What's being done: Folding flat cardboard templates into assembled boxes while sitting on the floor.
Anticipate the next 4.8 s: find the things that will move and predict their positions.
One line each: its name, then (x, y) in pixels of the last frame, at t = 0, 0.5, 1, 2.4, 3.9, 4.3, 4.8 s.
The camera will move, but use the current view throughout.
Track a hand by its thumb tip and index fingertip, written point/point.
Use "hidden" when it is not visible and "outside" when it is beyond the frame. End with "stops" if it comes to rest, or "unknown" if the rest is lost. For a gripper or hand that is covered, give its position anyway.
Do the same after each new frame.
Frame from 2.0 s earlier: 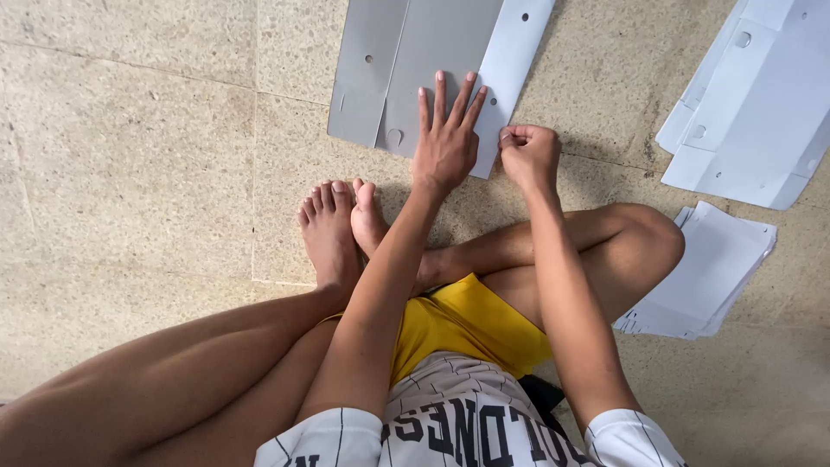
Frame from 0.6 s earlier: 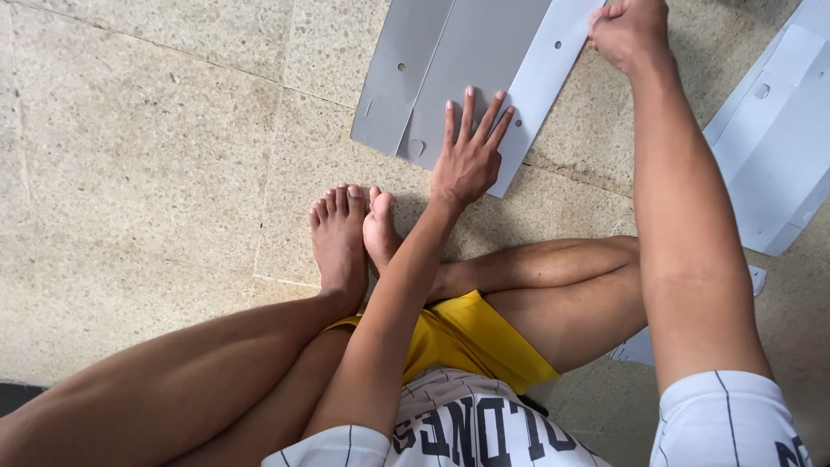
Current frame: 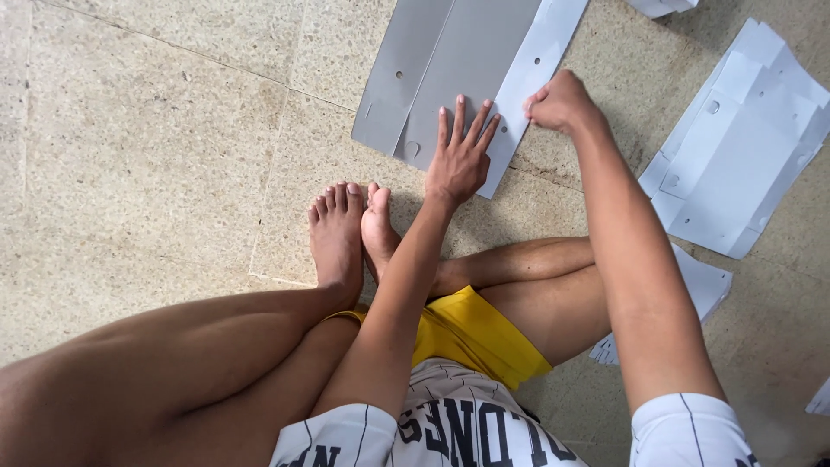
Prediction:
grey and white cardboard box template: (469, 67) (469, 64) (466, 58) (468, 54) (489, 69) stops
left hand: (484, 152)/(494, 111) (481, 151)/(496, 115) (481, 148)/(498, 111) (482, 159)/(489, 112) (436, 112)/(440, 63) (455, 116)/(451, 67) (452, 112)/(450, 66)
right hand: (533, 114)/(530, 114) (501, 156)/(498, 158) (482, 198)/(478, 195) (487, 162)/(497, 129) (465, 165)/(491, 124) (460, 168)/(490, 126) (458, 165)/(484, 126)

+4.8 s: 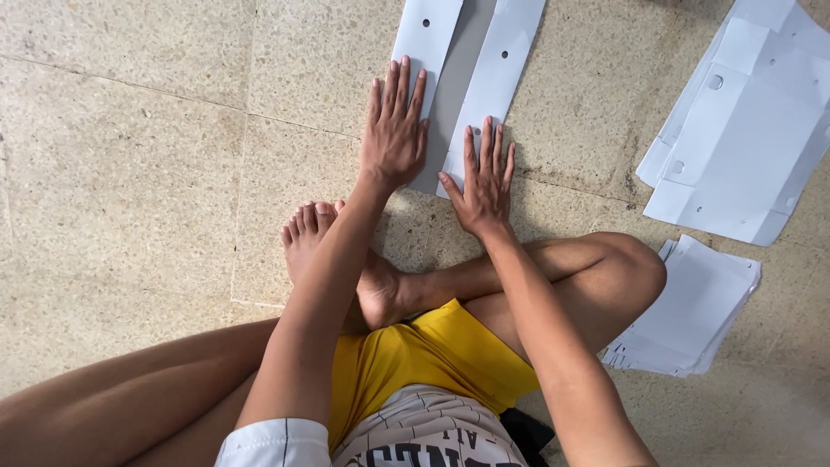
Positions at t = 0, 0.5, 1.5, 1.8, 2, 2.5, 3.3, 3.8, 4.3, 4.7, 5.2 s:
grey and white cardboard box template: (458, 73) (463, 74) (459, 79) (458, 88) (462, 87) (457, 86) (469, 81) (465, 74) (469, 79) (468, 95) (458, 95)
left hand: (426, 118)/(419, 70) (439, 122)/(427, 73) (428, 125)/(429, 80) (420, 137)/(423, 95) (414, 146)/(409, 104) (429, 154)/(415, 107) (433, 152)/(418, 102) (435, 148)/(419, 99) (438, 155)/(420, 102) (439, 166)/(425, 117) (431, 166)/(418, 115)
right hand: (442, 171)/(468, 128) (441, 172)/(468, 129) (443, 173)/(468, 130) (444, 180)/(468, 135) (446, 182)/(471, 137) (447, 175)/(468, 129) (407, 59)/(403, 53) outside outside (415, 54)/(412, 7) (402, 53)/outside

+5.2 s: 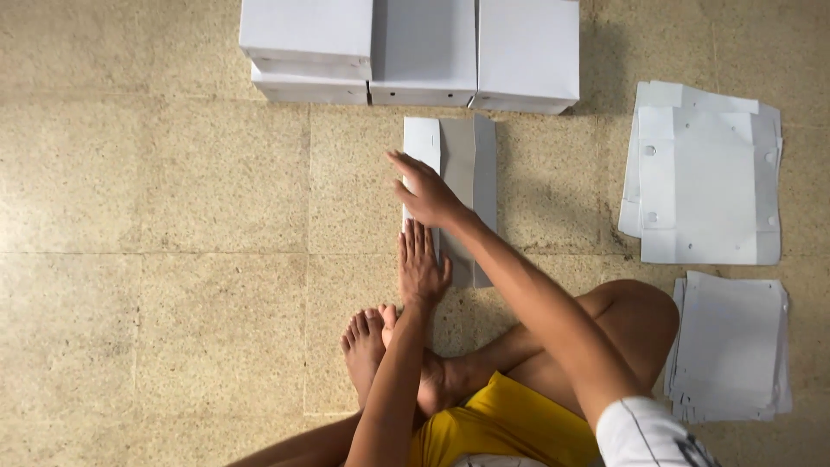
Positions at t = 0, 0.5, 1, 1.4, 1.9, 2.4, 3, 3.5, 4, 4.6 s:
left hand: (445, 256)/(425, 222) (443, 258)/(424, 222) (427, 224)/(427, 208) (424, 187)/(423, 179) (433, 185)/(420, 152) (433, 179)/(426, 137) (429, 178)/(419, 138) (423, 169)/(419, 139) (392, 229)/(401, 196) (422, 240)/(422, 214)
right hand: (402, 183)/(391, 149) (501, 220)/(489, 221) (483, 218)/(481, 196) (478, 181)/(477, 164) (474, 183)/(478, 142) (470, 182)/(472, 139) (469, 181)/(473, 139) (485, 174)/(487, 138) (506, 269)/(513, 233) (477, 269)/(476, 236)

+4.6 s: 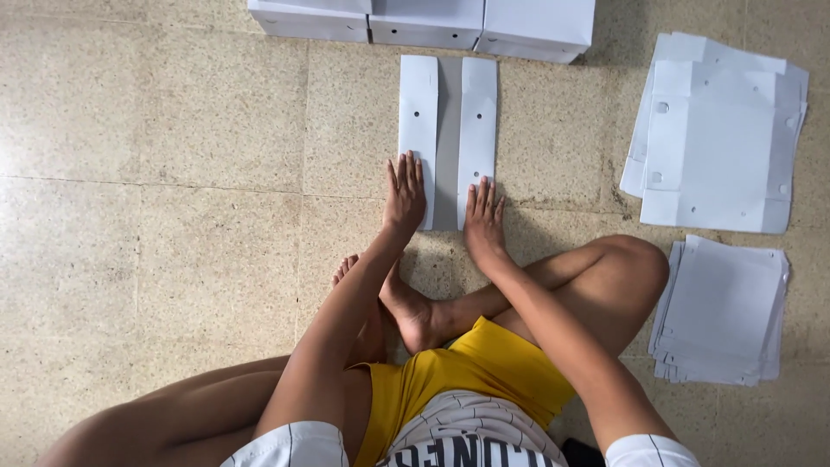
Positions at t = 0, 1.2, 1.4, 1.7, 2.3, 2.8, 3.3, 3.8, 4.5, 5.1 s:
left hand: (417, 188)/(418, 161) (413, 188)/(418, 160) (413, 188)/(418, 160) (414, 187)/(419, 158) (413, 188)/(418, 159) (413, 187)/(417, 158) (412, 187)/(418, 159) (411, 161)/(384, 125) (420, 173)/(396, 131) (431, 180)/(417, 176)
right hand: (474, 222)/(473, 187) (473, 216)/(473, 183) (473, 216)/(473, 183) (474, 216)/(473, 183) (475, 205)/(473, 181) (473, 206)/(473, 180) (472, 205)/(472, 181) (474, 206)/(475, 182) (476, 200)/(475, 178) (477, 199)/(477, 177)

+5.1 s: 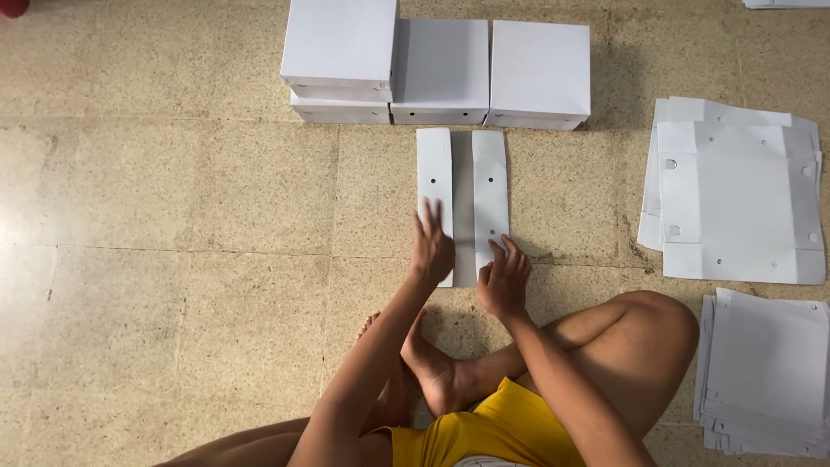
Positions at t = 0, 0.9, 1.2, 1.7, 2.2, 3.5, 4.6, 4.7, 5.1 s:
grey and white cardboard box template: (463, 206) (464, 210) (472, 217) (467, 231) (465, 234) (465, 216) (454, 214) (458, 215) (462, 208)
left hand: (446, 246)/(433, 243) (443, 258)/(439, 243) (449, 276)/(436, 245) (433, 281)/(424, 254) (389, 282)/(411, 255) (397, 239)/(409, 208) (438, 285)/(403, 249) (431, 267)/(405, 250) (413, 262)/(430, 240)
right hand: (491, 263)/(489, 242) (487, 273)/(492, 239) (490, 279)/(496, 246) (480, 302)/(503, 272) (516, 312)/(529, 272) (532, 263)/(546, 226) (484, 287)/(510, 247) (500, 273)/(523, 248) (485, 274)/(493, 265)

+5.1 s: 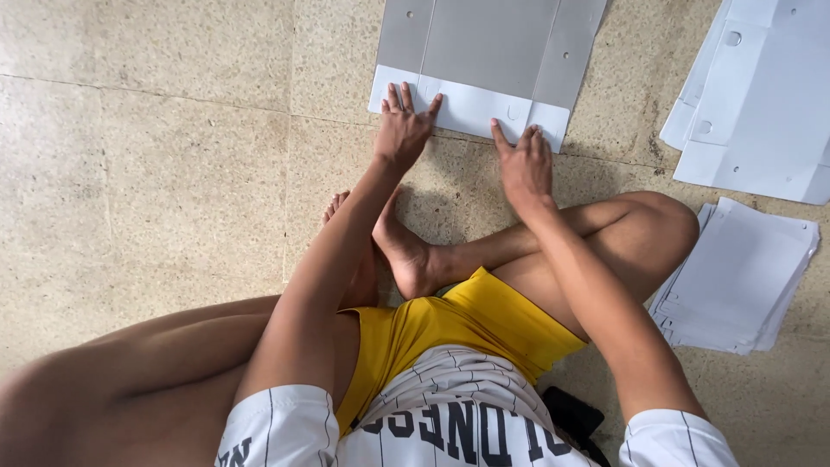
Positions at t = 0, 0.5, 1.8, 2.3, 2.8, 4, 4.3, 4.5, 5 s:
grey and white cardboard box template: (486, 49) (488, 46) (464, 102) (453, 110) (449, 116) (452, 106) (451, 110) (457, 103) (450, 102)
left hand: (416, 118)/(439, 90) (432, 127)/(441, 98) (483, 194)/(501, 159) (480, 193)/(500, 156) (478, 195)/(496, 159) (476, 194)/(491, 162) (476, 194)/(492, 161) (476, 196)/(493, 163) (476, 201)/(492, 167)
right hand: (500, 139)/(509, 129) (502, 150)/(502, 122) (525, 157)/(525, 148) (491, 202)/(491, 200) (513, 163)/(511, 161) (547, 76)/(547, 70) (555, 75)/(550, 73) (560, 60)/(558, 60) (514, 132)/(516, 99)

